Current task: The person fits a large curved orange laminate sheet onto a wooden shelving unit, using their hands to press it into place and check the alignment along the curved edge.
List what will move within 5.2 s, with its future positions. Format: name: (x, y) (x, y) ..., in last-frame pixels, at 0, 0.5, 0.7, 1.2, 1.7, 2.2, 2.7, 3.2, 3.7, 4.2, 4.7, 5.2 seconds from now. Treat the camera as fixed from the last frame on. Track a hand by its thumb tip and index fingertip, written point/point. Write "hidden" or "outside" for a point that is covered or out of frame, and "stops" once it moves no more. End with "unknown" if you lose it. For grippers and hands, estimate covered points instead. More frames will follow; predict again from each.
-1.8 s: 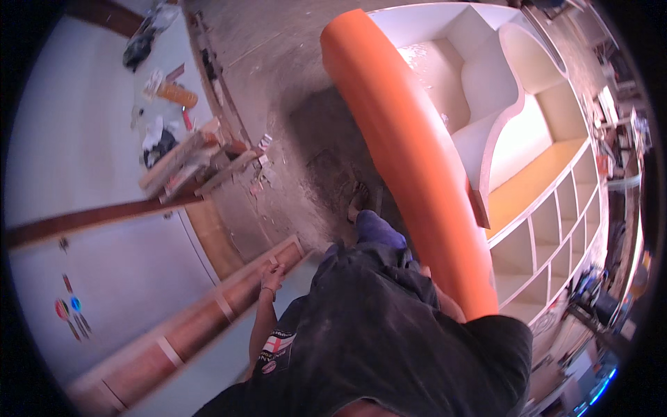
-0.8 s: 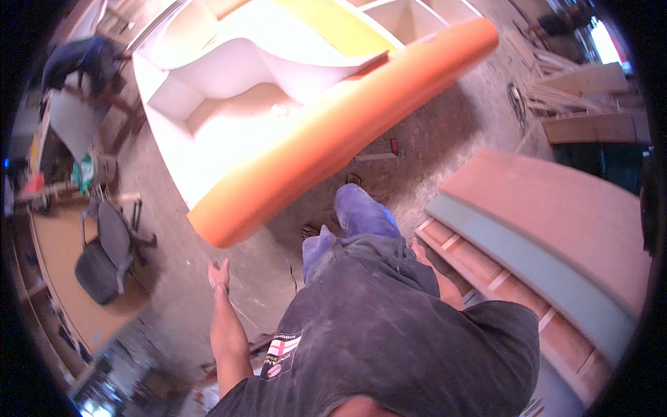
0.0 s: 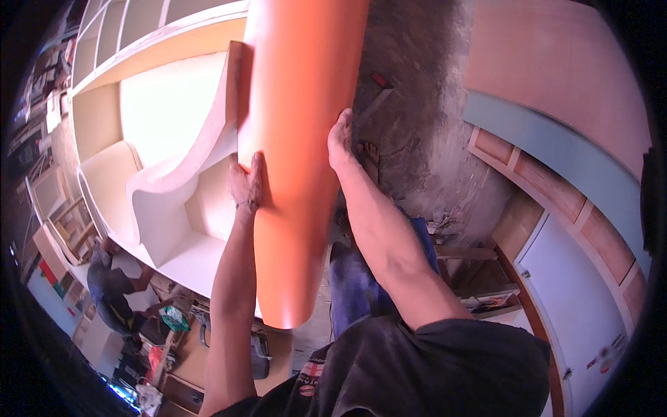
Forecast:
curved orange laminate sheet: (304, 73) (295, 82) (292, 86) (280, 98) (274, 96) (274, 81) (268, 92) (299, 88) (305, 95) (303, 98) (298, 88) (291, 87)
left hand: (258, 153)/(232, 145) (255, 157)/(239, 157) (254, 156)/(238, 159) (245, 167)/(228, 164) (243, 173)/(221, 164) (242, 177)/(218, 171) (239, 179)/(217, 173) (258, 167)/(241, 169) (263, 170)/(239, 168) (262, 164)/(243, 166) (261, 162)/(240, 167) (257, 164)/(238, 169)
right hand: (344, 110)/(344, 111) (355, 105)/(335, 109) (360, 103)/(337, 104) (353, 94)/(336, 91) (353, 95)/(335, 96) (356, 65)/(343, 66) (360, 70)/(347, 74) (356, 54)/(340, 62) (359, 57)/(341, 62) (369, 55)/(358, 61) (340, 79)/(346, 74) (344, 54)/(342, 56)

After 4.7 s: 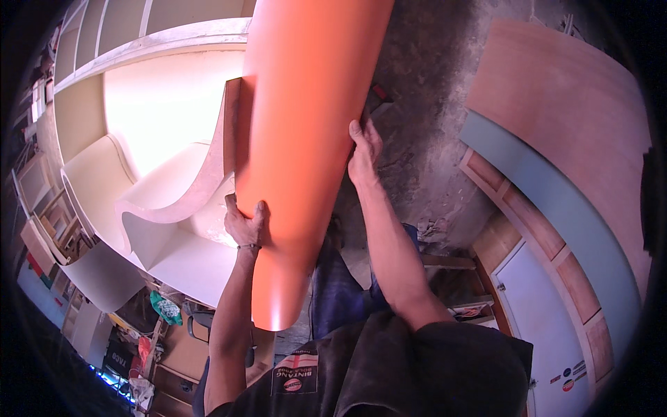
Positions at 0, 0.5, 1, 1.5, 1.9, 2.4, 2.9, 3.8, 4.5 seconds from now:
curved orange laminate sheet: (302, 109) (294, 109) (307, 104) (304, 104) (310, 105) (292, 118) (290, 117) (295, 114) (277, 112)
left hand: (263, 199)/(240, 197) (258, 200)/(237, 199) (263, 199)/(240, 198) (264, 200)/(241, 195) (265, 205)/(239, 201) (260, 216)/(229, 203) (256, 201)/(235, 194) (258, 196)/(237, 195) (246, 212)/(220, 197)
right hand: (353, 121)/(358, 106) (360, 87)/(356, 83) (387, 34)/(374, 42) (399, 27)/(378, 26) (399, 1)/(382, 8) unknown

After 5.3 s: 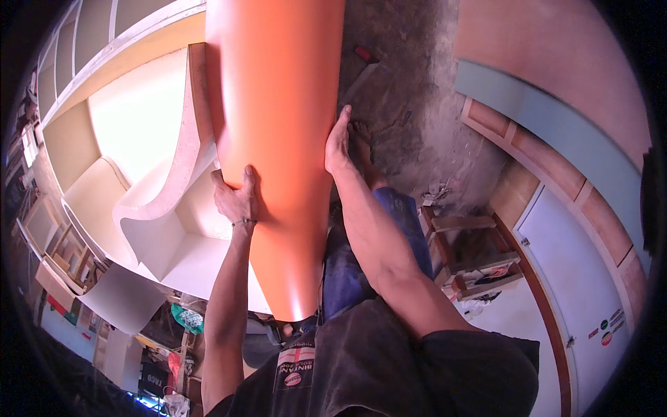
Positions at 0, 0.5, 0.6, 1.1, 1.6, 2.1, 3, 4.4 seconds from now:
curved orange laminate sheet: (277, 75) (270, 81) (270, 83) (260, 88) (266, 86) (279, 80) (269, 85) (279, 92)
left hand: (248, 164)/(228, 171) (244, 168)/(223, 174) (241, 171)/(223, 175) (210, 208)/(199, 196) (221, 186)/(205, 180) (244, 161)/(223, 166) (229, 172)/(217, 169) (261, 194)/(230, 189)
right hand: (348, 108)/(332, 109) (350, 106)/(322, 105) (349, 105)/(323, 100) (343, 98)/(322, 95) (347, 103)/(336, 105) (330, 143)/(335, 133) (344, 120)/(322, 113) (307, 181)/(333, 165)

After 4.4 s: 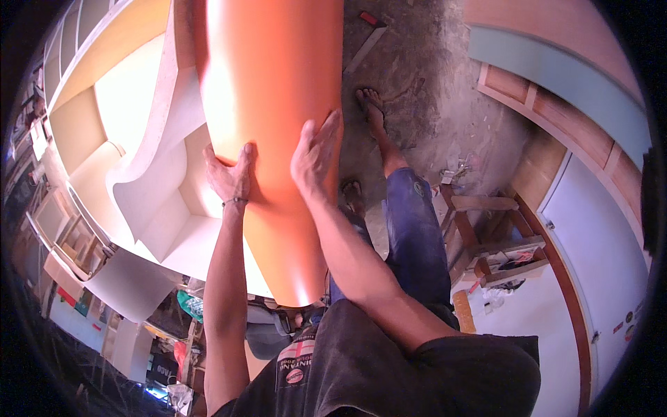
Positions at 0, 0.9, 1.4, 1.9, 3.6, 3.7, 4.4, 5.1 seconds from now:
curved orange laminate sheet: (271, 31) (267, 50) (262, 55) (263, 61) (271, 51) (269, 53) (263, 47) (266, 60)
left hand: (251, 142)/(219, 141) (254, 146)/(219, 146) (236, 156)/(211, 151) (233, 161)/(204, 155) (234, 158)/(203, 152) (234, 159)/(203, 153) (247, 150)/(221, 151) (255, 145)/(222, 151)
right hand: (303, 124)/(334, 112) (353, 95)/(334, 95) (343, 89)/(323, 86) (342, 83)/(329, 87) (334, 96)/(337, 90) (336, 94)/(335, 89) (304, 154)/(330, 133) (343, 78)/(325, 81)

